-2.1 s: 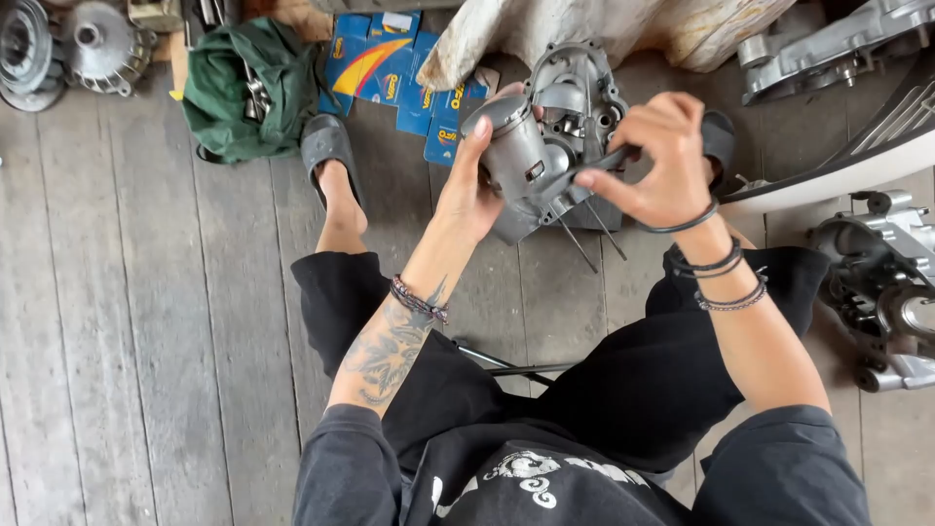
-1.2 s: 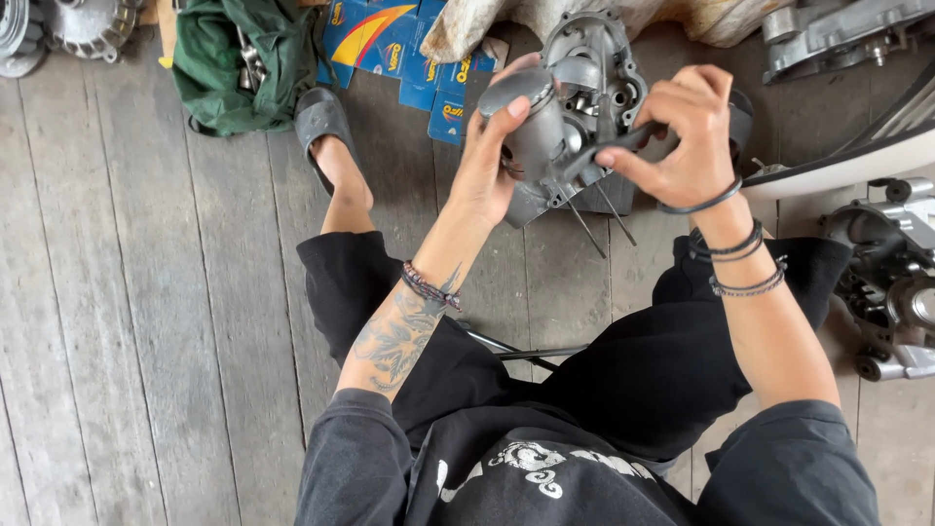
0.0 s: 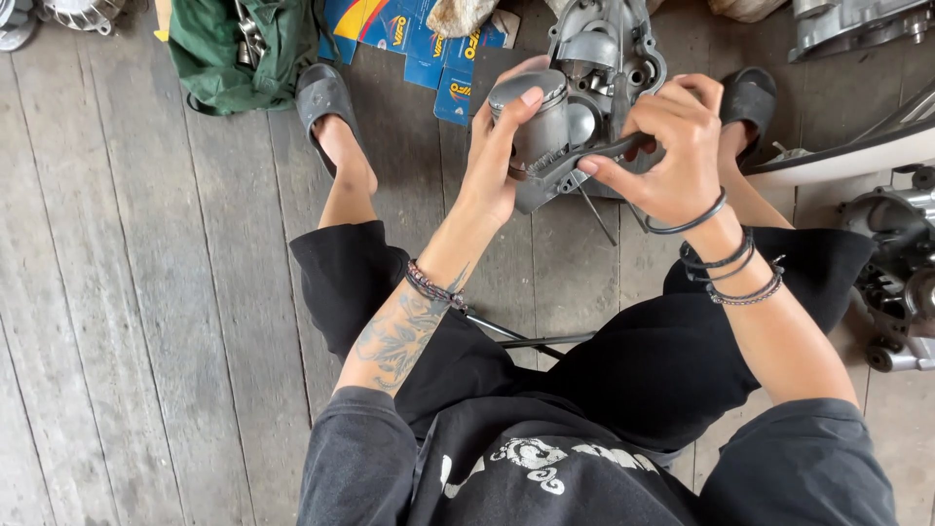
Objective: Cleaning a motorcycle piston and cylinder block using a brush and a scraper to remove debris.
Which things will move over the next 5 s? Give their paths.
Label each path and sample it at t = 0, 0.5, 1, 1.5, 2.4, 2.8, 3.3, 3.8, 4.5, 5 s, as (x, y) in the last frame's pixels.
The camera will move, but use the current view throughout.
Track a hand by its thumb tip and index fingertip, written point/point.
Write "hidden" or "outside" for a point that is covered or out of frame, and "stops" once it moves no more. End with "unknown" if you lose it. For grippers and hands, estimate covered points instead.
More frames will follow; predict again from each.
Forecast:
silver metal piston: (535, 123) (545, 115) (539, 119) (547, 118) (562, 121) (559, 102) (543, 111) (494, 83) (513, 56) (539, 60)
dark-handled wire brush: (606, 153) (593, 161) (638, 121) (655, 107) (643, 130) (631, 128) (654, 94) (600, 135) (595, 87) (605, 101)
left hand: (535, 103)/(547, 66) (561, 112)/(565, 67) (503, 77)/(556, 53) (545, 94)/(547, 43) (534, 93)/(553, 41) (561, 107)/(546, 38) (557, 116)/(535, 45) (456, 36)/(484, 52) (463, 37)/(528, 54) (502, 47)/(515, 51)
right hand: (572, 163)/(632, 156) (556, 172)/(620, 154) (597, 131)/(657, 127) (620, 110)/(687, 114) (604, 145)/(661, 138) (606, 138)/(656, 129) (615, 101)/(670, 106) (551, 136)/(606, 133) (591, 98)/(602, 92) (593, 109)/(599, 98)

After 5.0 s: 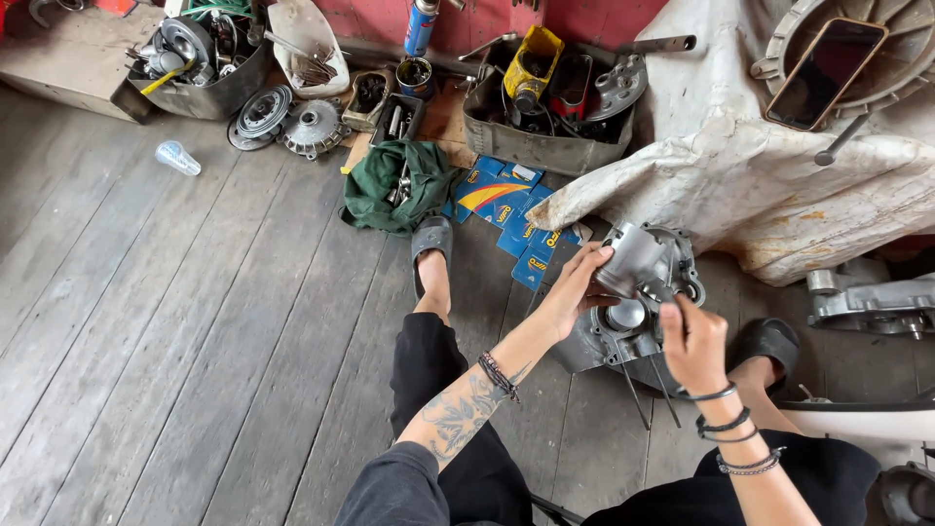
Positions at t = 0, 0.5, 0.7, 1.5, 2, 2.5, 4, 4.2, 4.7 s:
silver metal piston: (631, 262) (622, 264) (622, 267) (613, 263) (608, 268) (602, 268) (614, 289) stops
dark-handled wire brush: (672, 304) (652, 313) (686, 292) (673, 301) (666, 301) (646, 326) (685, 303) (675, 325) (688, 299)
left hand: (608, 246)/(614, 252) (622, 258)/(616, 247) (617, 256)/(615, 254) (627, 254)/(623, 244) (627, 275)/(614, 238) (591, 254)/(592, 240) (616, 262)/(623, 282) (625, 267)/(627, 292) (630, 272)/(628, 279)
right hand: (663, 305)/(667, 301) (641, 319)/(648, 315) (690, 298)/(679, 310) (668, 298)/(661, 320) (663, 301)/(656, 314) (640, 315)/(641, 335) (677, 302)/(687, 314) (663, 317)/(678, 334) (680, 304)/(701, 298)

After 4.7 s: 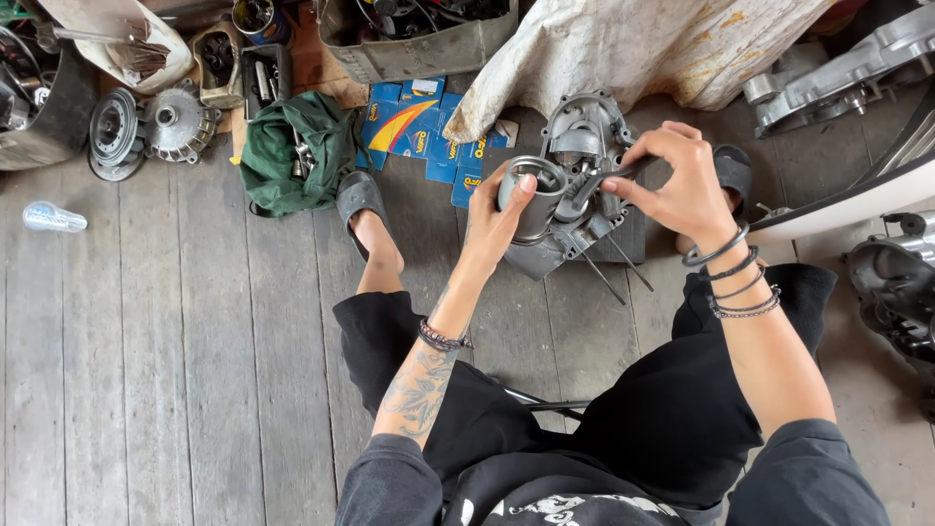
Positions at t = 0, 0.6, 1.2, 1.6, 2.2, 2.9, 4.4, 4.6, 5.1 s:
silver metal piston: (530, 197) (537, 196) (537, 196) (538, 193) (544, 199) (562, 217) (604, 274) (604, 274) (544, 186)
dark-handled wire brush: (614, 175) (609, 196) (604, 203) (604, 195) (601, 213) (647, 178) (661, 170) (663, 170) (623, 186)
left hand: (538, 173)/(543, 178) (554, 192)/(548, 162) (549, 195)/(544, 168) (553, 195)/(545, 166) (552, 188)/(557, 171) (569, 224)/(589, 181) (629, 321)/(633, 210) (632, 321)/(638, 215) (534, 177)/(538, 162)
right hand: (607, 184)/(626, 170) (597, 201)/(622, 180) (593, 201)/(621, 190) (594, 202)/(623, 183) (581, 216)/(613, 198) (670, 143)/(654, 177) (677, 146)/(667, 176) (679, 148)/(669, 178) (595, 198)/(592, 169)

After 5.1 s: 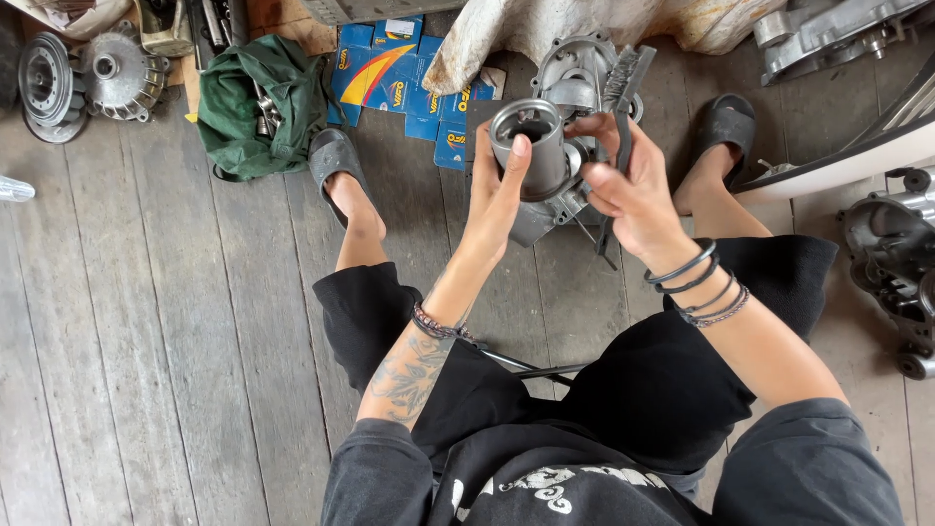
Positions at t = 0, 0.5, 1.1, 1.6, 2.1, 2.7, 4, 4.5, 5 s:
silver metal piston: (532, 149) (629, 160) (592, 184) (577, 181) (601, 171) (652, 141) (640, 165) (686, 133) (662, 153)
dark-handled wire brush: (622, 149) (643, 112) (607, 122) (595, 123) (619, 112) (601, 167) (643, 92) (647, 93) (629, 98)
left hand: (520, 140)/(525, 120) (537, 141)/(548, 111) (545, 171)/(562, 166) (536, 162)/(558, 168) (538, 155)/(560, 159) (590, 194)/(580, 178) (573, 173)/(571, 176) (580, 179)/(577, 170) (587, 178)/(579, 174)
right hand: (591, 166)/(587, 126) (660, 197)/(615, 117) (594, 221)/(582, 170) (575, 216)/(574, 164) (603, 200)/(587, 142) (705, 114)/(615, 152) (674, 174)/(609, 136) (747, 124)/(636, 123) (722, 150)/(628, 125)

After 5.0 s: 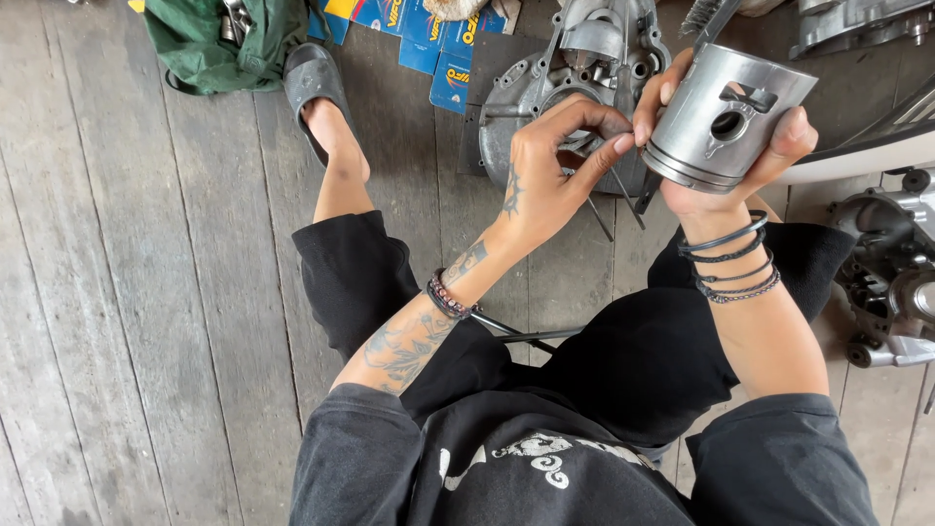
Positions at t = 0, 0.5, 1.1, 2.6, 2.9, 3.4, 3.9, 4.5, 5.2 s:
silver metal piston: (726, 118) (724, 125) (785, 103) (553, 87) stops
dark-handled wire brush: (700, 44) (702, 48) (678, 167) (645, 104) (662, 94) (645, 107) (655, 91) (664, 88) (646, 103)
left hand: (631, 141)/(623, 134) (624, 148)/(621, 143) (643, 164)/(623, 161) (600, 78)/(548, 39) (531, 64)/(551, 28) (582, 105)/(556, 10) (572, 94)/(557, 8) (557, 82)/(556, 10) (567, 89)/(555, 12)
right hand: (804, 123)/(688, 79) (797, 132)/(690, 75) (873, 115)/(714, 91) (641, 94)/(624, 138) (632, 83)/(639, 91) (612, 115)/(633, 108) (625, 96)/(654, 93) (632, 90)/(660, 94) (611, 112)/(644, 110)

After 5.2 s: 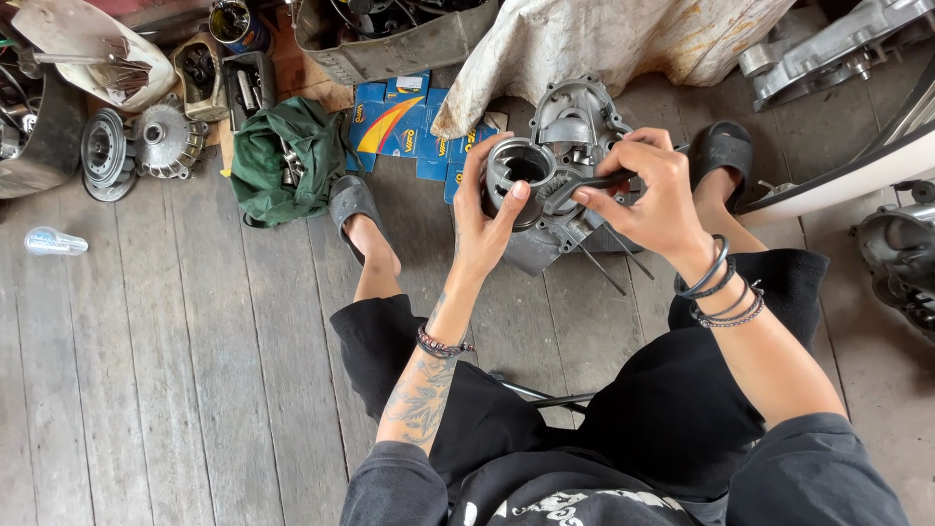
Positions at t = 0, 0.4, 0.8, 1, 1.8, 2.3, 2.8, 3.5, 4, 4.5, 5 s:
dark-handled wire brush: (599, 183) (608, 172) (619, 176) (607, 186) (602, 193) (602, 195) (600, 202) (600, 203) (608, 187) (601, 183) (593, 196)
left hand: (525, 181)/(510, 135) (513, 173)/(506, 131) (557, 212)/(507, 136) (552, 214)/(504, 138) (541, 210)/(497, 140) (541, 208)/(493, 142) (538, 209)/(492, 141) (539, 209)/(491, 141) (545, 215)/(503, 147) (565, 222)/(532, 156) (559, 215)/(524, 150)
right hand: (573, 193)/(600, 187) (584, 175)/(605, 178) (598, 167)/(597, 151) (583, 184)/(582, 170) (579, 190)/(579, 186) (580, 191)/(581, 190) (576, 199)/(576, 199) (575, 202)/(576, 200) (586, 181)/(584, 180) (587, 179)/(591, 176) (588, 192)/(591, 190)

